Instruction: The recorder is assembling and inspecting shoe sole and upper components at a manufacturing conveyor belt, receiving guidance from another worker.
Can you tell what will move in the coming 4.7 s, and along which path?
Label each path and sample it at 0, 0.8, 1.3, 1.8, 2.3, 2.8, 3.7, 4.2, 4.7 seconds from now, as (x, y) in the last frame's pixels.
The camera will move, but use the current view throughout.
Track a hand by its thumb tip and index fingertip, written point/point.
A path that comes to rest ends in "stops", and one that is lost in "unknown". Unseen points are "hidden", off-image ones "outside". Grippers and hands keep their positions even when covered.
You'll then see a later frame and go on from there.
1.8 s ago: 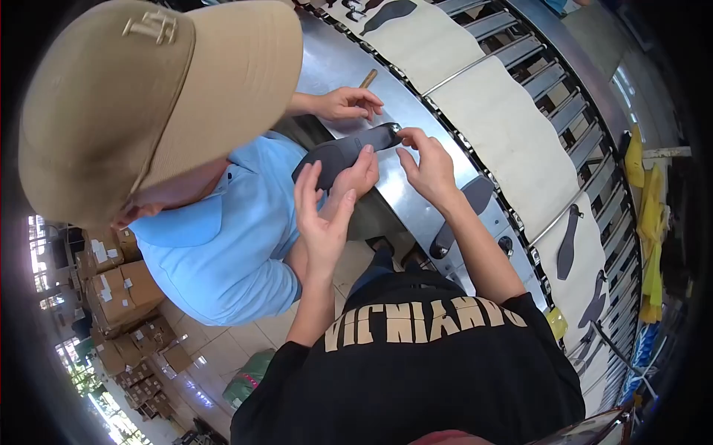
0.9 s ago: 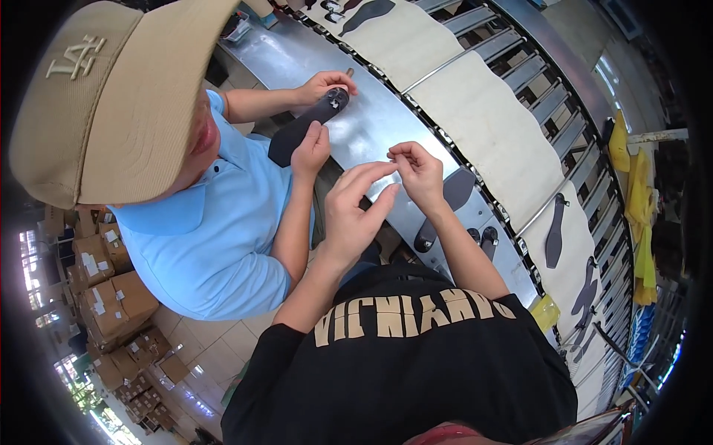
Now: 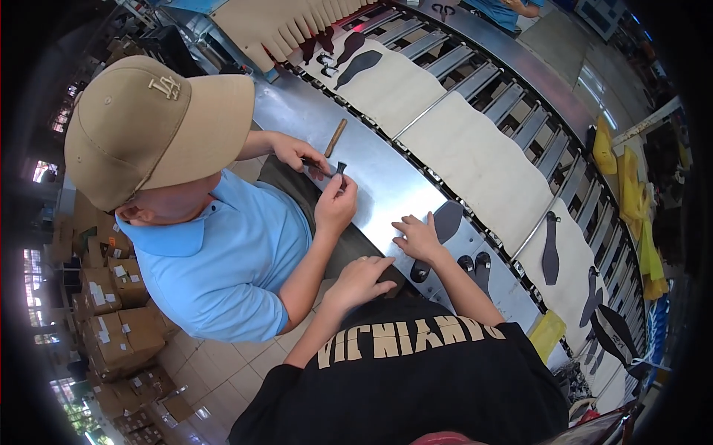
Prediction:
black flat shoe sole: (359, 66) (359, 66) (359, 66) (359, 66) (371, 65) (410, 178) (419, 191) (385, 189) (378, 196)
black shoe heel: (329, 71) (329, 71) (329, 71) (349, 63) (374, 96) (419, 168) (378, 206) (353, 183) (351, 179)
left hand: (392, 284)/(393, 259) (410, 249)/(406, 232) (392, 183)/(378, 167) (393, 182)/(380, 166) (395, 185)/(382, 167) (407, 195)/(399, 165) (373, 216)/(369, 200) (354, 189)/(353, 178) (355, 180)/(350, 176)
right hand: (399, 242)/(399, 227) (489, 206)/(489, 200) (340, 76)/(344, 70) (348, 68)/(348, 64) (373, 70)/(365, 62) (419, 181)/(422, 158) (432, 157)/(410, 159) (362, 191)/(363, 168) (367, 170)/(357, 175)

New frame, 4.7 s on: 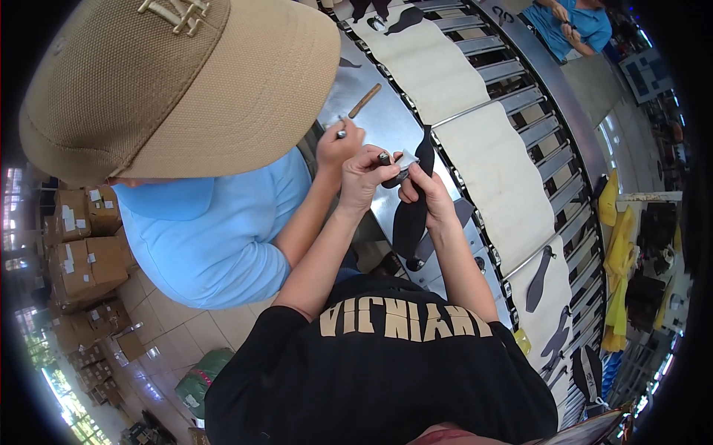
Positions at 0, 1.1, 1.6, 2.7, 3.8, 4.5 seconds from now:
black flat shoe sole: (416, 195) hidden (432, 150) (422, 152) (404, 189) (404, 189)
black shoe heel: (394, 168) (387, 137) (403, 136) (398, 139) (353, 145) (362, 124)
brown wooden stick: (364, 100) (364, 100) (364, 100) (364, 100) (402, 95) (373, 122)
left hand: (395, 168)/(391, 163) (385, 144)/(382, 130) (403, 147)/(393, 118) (391, 146)/(394, 128) (344, 148)/(349, 143) (353, 126)/(359, 120)

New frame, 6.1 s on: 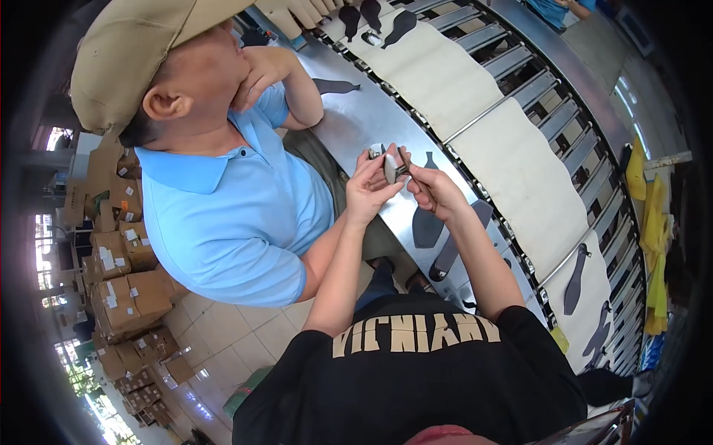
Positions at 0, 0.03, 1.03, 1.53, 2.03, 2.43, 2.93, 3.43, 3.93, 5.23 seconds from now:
black flat shoe sole: (427, 217) (427, 217) (430, 205) (451, 198) (463, 208) (457, 163) (467, 248) (468, 242) stops
black shoe heel: (392, 169) (387, 170) (388, 219) (396, 196) (416, 188) (412, 199) (427, 199) (413, 216) (408, 218) (399, 199)
brown wooden stick: (410, 169) (411, 165) (379, 133) stops
left hand: (396, 182)/(382, 153) (392, 185)/(377, 155) (376, 210)/(394, 204) (386, 189)/(395, 178) (406, 182)/(414, 166) (404, 200)/(407, 186) (421, 199)/(427, 185) (407, 211)/(413, 199) (402, 218)/(404, 201) (390, 198)/(392, 184)
right hand: (414, 161)/(409, 165) (415, 157)/(410, 162) (425, 188)/(444, 163) (457, 173)/(454, 171) (449, 200)/(455, 181) (452, 134)/(445, 128) (474, 211)/(459, 206) (474, 212)/(464, 205) (473, 216)/(462, 209) (472, 211)/(464, 198)

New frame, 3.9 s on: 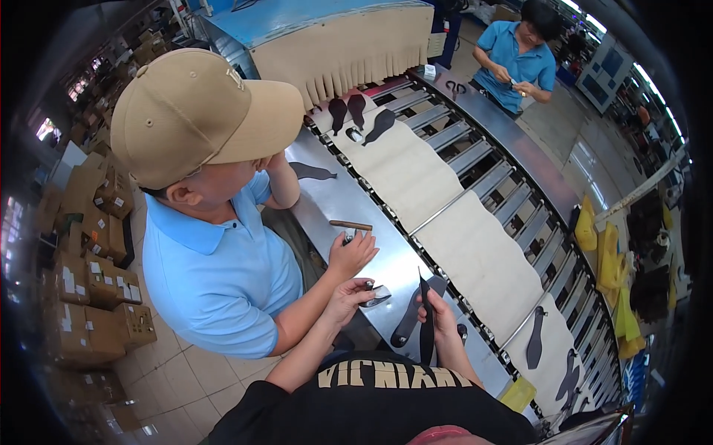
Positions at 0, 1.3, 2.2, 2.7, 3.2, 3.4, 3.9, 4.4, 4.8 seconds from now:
black flat shoe sole: (427, 318) (428, 313) (397, 259) (388, 261) (382, 257) (378, 254) stops
black shoe heel: (375, 295) (368, 279) (367, 262) (366, 257) (358, 250) stops
left hand: (370, 295)/(372, 281) (360, 278)/(363, 266) (362, 263)/(366, 247) (361, 256)/(363, 229) (355, 247)/(359, 225) stops
right hand: (431, 292)/(422, 287) (431, 287)/(424, 278) (390, 264)/(391, 246) (382, 271)/(386, 253) (382, 264)/(382, 247) (377, 261)/(378, 243) stops

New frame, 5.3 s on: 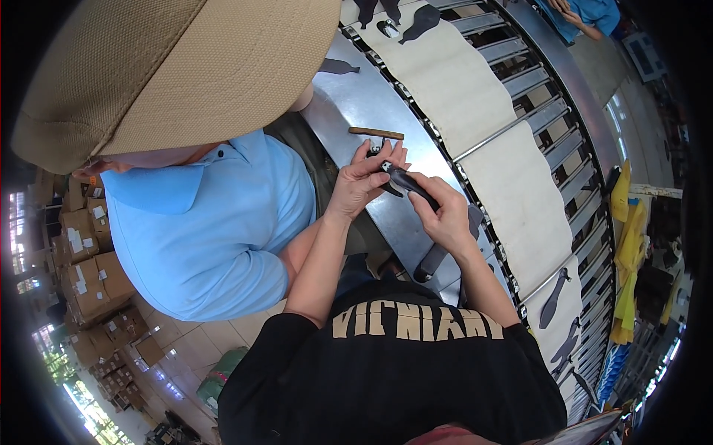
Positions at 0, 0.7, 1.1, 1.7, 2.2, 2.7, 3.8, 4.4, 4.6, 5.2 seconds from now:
black flat shoe sole: (417, 189) (403, 181) (400, 179) (407, 178) (402, 168) (400, 158) (416, 175) (412, 171) (413, 170) (419, 158)
black shoe heel: (391, 179) (376, 164) (372, 160) (361, 176) (354, 177) (355, 150) (372, 163) (382, 153) (383, 150) (380, 144)
left hand: (387, 178)/(387, 152) (373, 171)/(372, 149) (365, 165)/(366, 144) (364, 184)/(360, 168) (355, 185)/(350, 170) (353, 162)/(352, 139) (364, 172)/(371, 147) (370, 157)/(383, 142) (373, 153)/(387, 139) (376, 154)/(387, 134)
right hand: (415, 197)/(414, 176) (398, 184)/(396, 163) (393, 181)/(391, 161) (402, 187)/(391, 167) (394, 182)/(379, 162) (389, 166)/(375, 139) (392, 174)/(385, 151) (399, 162)/(393, 154) stops

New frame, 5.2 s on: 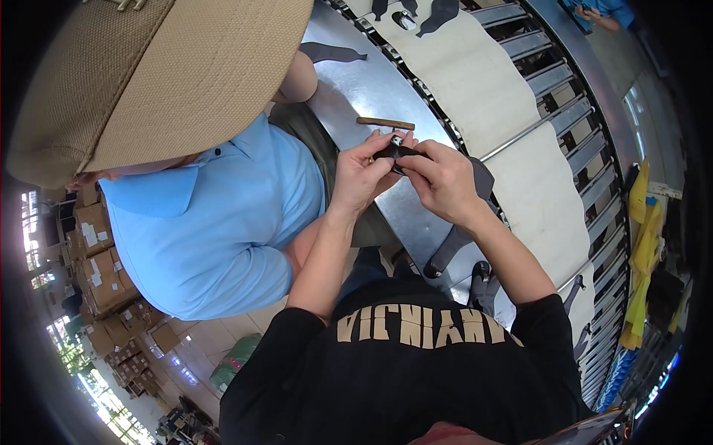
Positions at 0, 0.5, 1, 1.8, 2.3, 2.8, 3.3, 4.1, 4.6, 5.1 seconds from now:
black flat shoe sole: (437, 167) (428, 176) (426, 172) (443, 182) (447, 184) (435, 190) (433, 182) (432, 190) (402, 172) (397, 164)
black shoe heel: (396, 151) (397, 156) (393, 153) (386, 177) (389, 180) (385, 180) (388, 167) (418, 135) (382, 132) (387, 122)
left hand: (391, 161)/(403, 140) (392, 161)/(405, 142) (389, 160)/(403, 141) (378, 161)/(398, 156) (400, 170)/(405, 163) (394, 167)/(397, 165) (398, 153)/(403, 144) (420, 167)/(412, 182) (383, 153)/(376, 111) (375, 126)/(388, 114)
right hand: (412, 168)/(407, 160) (411, 187)/(412, 169) (408, 183)/(406, 169) (412, 179)/(418, 174) (413, 179)/(421, 173) (407, 179)/(413, 167) (411, 166)/(420, 165) (432, 155)/(424, 161) (399, 146)/(395, 144) (398, 145)/(403, 139)

